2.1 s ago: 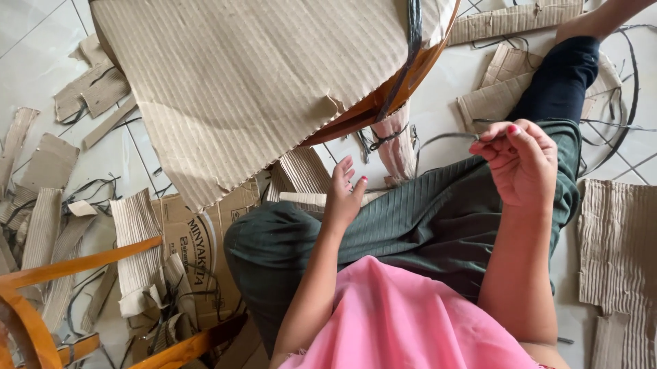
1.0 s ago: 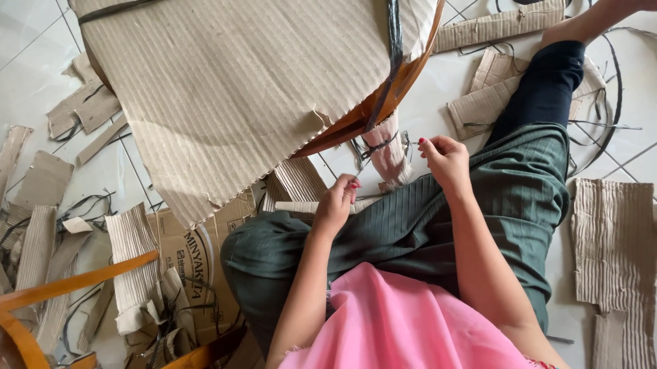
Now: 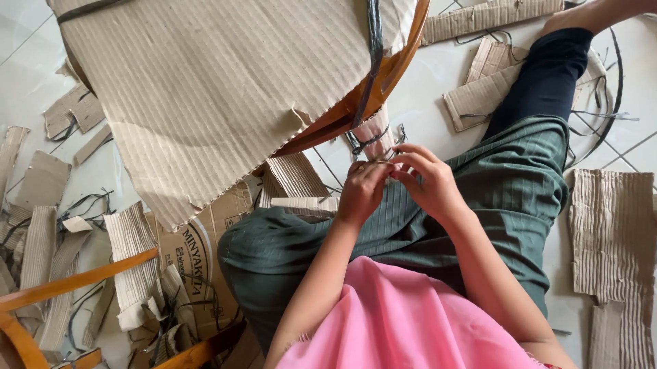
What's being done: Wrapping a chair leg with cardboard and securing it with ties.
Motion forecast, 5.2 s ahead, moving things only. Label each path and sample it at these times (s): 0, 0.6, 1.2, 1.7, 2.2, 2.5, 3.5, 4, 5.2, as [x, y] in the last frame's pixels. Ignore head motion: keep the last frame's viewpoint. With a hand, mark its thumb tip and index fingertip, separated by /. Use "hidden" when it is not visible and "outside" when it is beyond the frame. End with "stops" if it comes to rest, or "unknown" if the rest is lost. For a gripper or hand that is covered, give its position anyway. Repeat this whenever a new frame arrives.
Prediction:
black plastic tie: [386, 160] [378, 171] [376, 171] [377, 164] [384, 157] [387, 158] [382, 163] [373, 165] [370, 166]
left hand: [389, 172]/[396, 169] [373, 165]/[375, 163] [368, 168]/[363, 168] [357, 164]/[366, 173] [375, 176]/[371, 178] [380, 178]/[381, 178] [377, 168]/[380, 174] [363, 160]/[364, 162] [371, 168]/[354, 148]
right hand: [396, 170]/[391, 162] [395, 170]/[383, 176] [386, 175]/[382, 179] [395, 168]/[387, 172] [402, 147]/[400, 149] [404, 156]/[404, 157] [383, 169]/[380, 169] [390, 168]/[377, 170] [382, 166]/[375, 171]

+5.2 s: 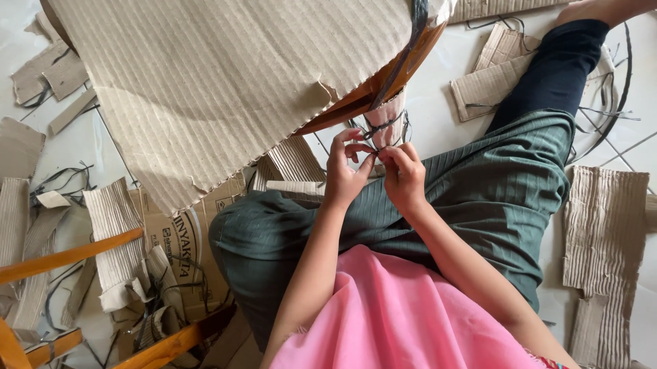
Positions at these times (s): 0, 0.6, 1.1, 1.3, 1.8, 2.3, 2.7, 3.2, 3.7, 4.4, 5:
black plastic tie: hidden hidden hidden hidden [339, 177] [346, 162] [335, 176] [339, 174] [386, 186] [422, 154] [447, 154]
left hand: [376, 154]/[360, 131] [380, 159]/[360, 139] [366, 149]/[347, 147] [355, 153]/[344, 144] [338, 190]/[330, 169] [355, 175]/[352, 164] [322, 163]/[322, 161] [303, 164]/[305, 165] [359, 189]/[347, 165] [413, 169]/[423, 175] [392, 168]/[372, 171]
right hand: [388, 152]/[381, 156] [385, 157]/[381, 159] [400, 145]/[404, 148] [395, 158]/[405, 155] [355, 181]/[355, 167] [359, 179]/[356, 180] [353, 186]/[352, 187] [377, 184]/[382, 194] [397, 176]/[401, 188] [445, 129]/[436, 132] [458, 151]/[460, 150]

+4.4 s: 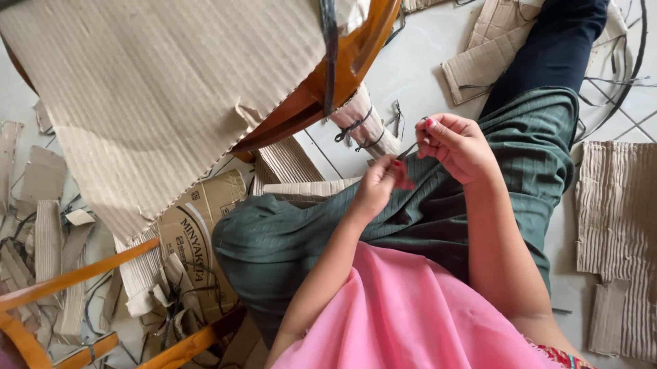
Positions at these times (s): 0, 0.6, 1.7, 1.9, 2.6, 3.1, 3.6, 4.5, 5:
black plastic tie: [409, 150] [440, 145] [379, 137] [394, 137] [390, 168] [379, 167] [380, 172] [396, 171] [393, 167]
left hand: [402, 165]/[413, 170] [380, 166]/[361, 171] [349, 149]/[358, 154] [355, 167]/[358, 173] [360, 165]/[368, 172] [355, 165]/[363, 171] [373, 182]/[373, 188] [394, 179]/[391, 182] [394, 171]/[400, 165]
right hand: [428, 123]/[420, 126] [450, 142]/[453, 140] [390, 124]/[387, 126] [413, 128]/[408, 124] [399, 169]/[410, 169] [379, 168]/[399, 171] [380, 163]/[395, 170] [400, 171]/[401, 173] [403, 189]/[406, 172]

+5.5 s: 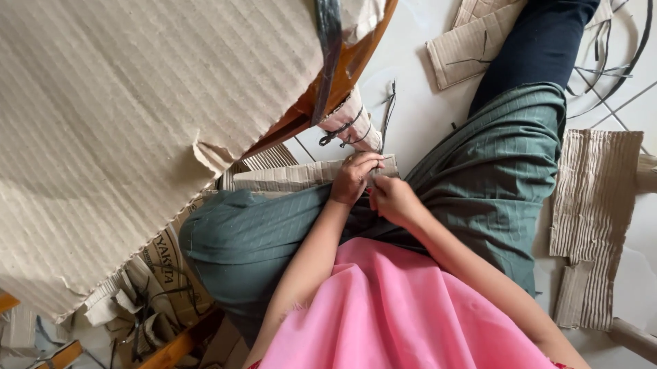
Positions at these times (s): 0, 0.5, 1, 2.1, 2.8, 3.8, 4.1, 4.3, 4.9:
black plastic tie: [374, 169] [359, 172] [363, 169] [366, 168] [360, 159] [375, 151] [369, 153] stops
frayed black tie scrap: [390, 107] [396, 108] [387, 115] [415, 100] hidden [302, 146] stops
left hand: [377, 162]/[383, 164] [372, 165]/[378, 166] [370, 163]/[375, 164] [374, 164]/[377, 169] [372, 158]/[376, 162] [376, 158]/[379, 156] [376, 157]/[381, 157] [373, 158]/[378, 159] [371, 157]/[367, 174]
right hand: [371, 191]/[370, 201] [389, 128]/[394, 130] [399, 135]/[393, 115] [415, 108]/[418, 108] [365, 212]/[362, 210] [326, 203]/[322, 199] [387, 162]/[391, 152] [376, 158]/[378, 151] [379, 163]/[374, 158]

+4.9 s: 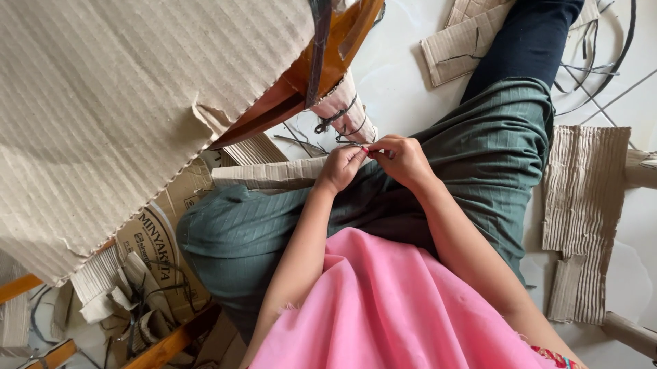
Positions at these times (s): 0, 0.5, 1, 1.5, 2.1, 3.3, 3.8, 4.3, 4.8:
left hand: [365, 149]/[362, 166] [362, 147]/[358, 166] [367, 140]/[370, 153] [363, 147]/[366, 143] [367, 143]/[363, 147] [350, 155]/[357, 154] [328, 150]/[328, 147] [322, 143]/[326, 144] [359, 154]/[355, 148]
right hand: [374, 154]/[368, 149] [367, 149]/[372, 151] [377, 144]/[378, 143] [379, 148]/[373, 144] [378, 154]/[369, 155] [384, 155]/[375, 157] [382, 156]/[371, 158] [393, 141]/[392, 143] [392, 140]/[391, 139]

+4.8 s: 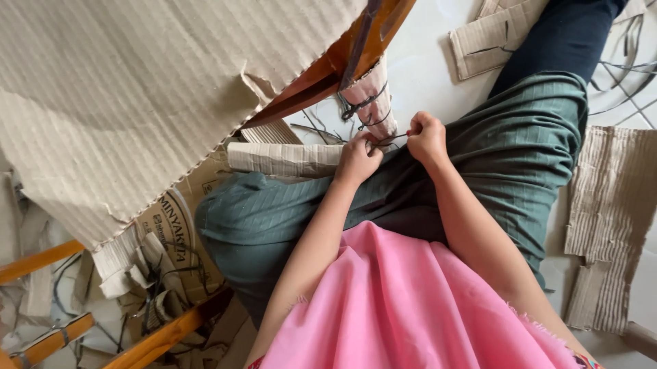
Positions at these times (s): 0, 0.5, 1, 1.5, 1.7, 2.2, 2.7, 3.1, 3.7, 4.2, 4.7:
left hand: [378, 147]/[375, 141] [384, 145]/[381, 145] [390, 142]/[385, 141] [386, 143]/[381, 143] [388, 145]/[382, 143] [385, 147]/[380, 142] [383, 149]/[380, 144] [382, 146]/[381, 143] [382, 143]/[380, 142] [377, 142]/[374, 141] [369, 137]/[371, 137]
right hand: [412, 134]/[412, 133] [404, 156]/[393, 151] [383, 163]/[379, 160] [385, 154]/[387, 153] [396, 152]/[394, 151] [390, 148]/[386, 141] [390, 145]/[388, 140] [389, 146]/[388, 140] [397, 144]/[393, 139] [387, 160]/[390, 163] [403, 151]/[402, 151]

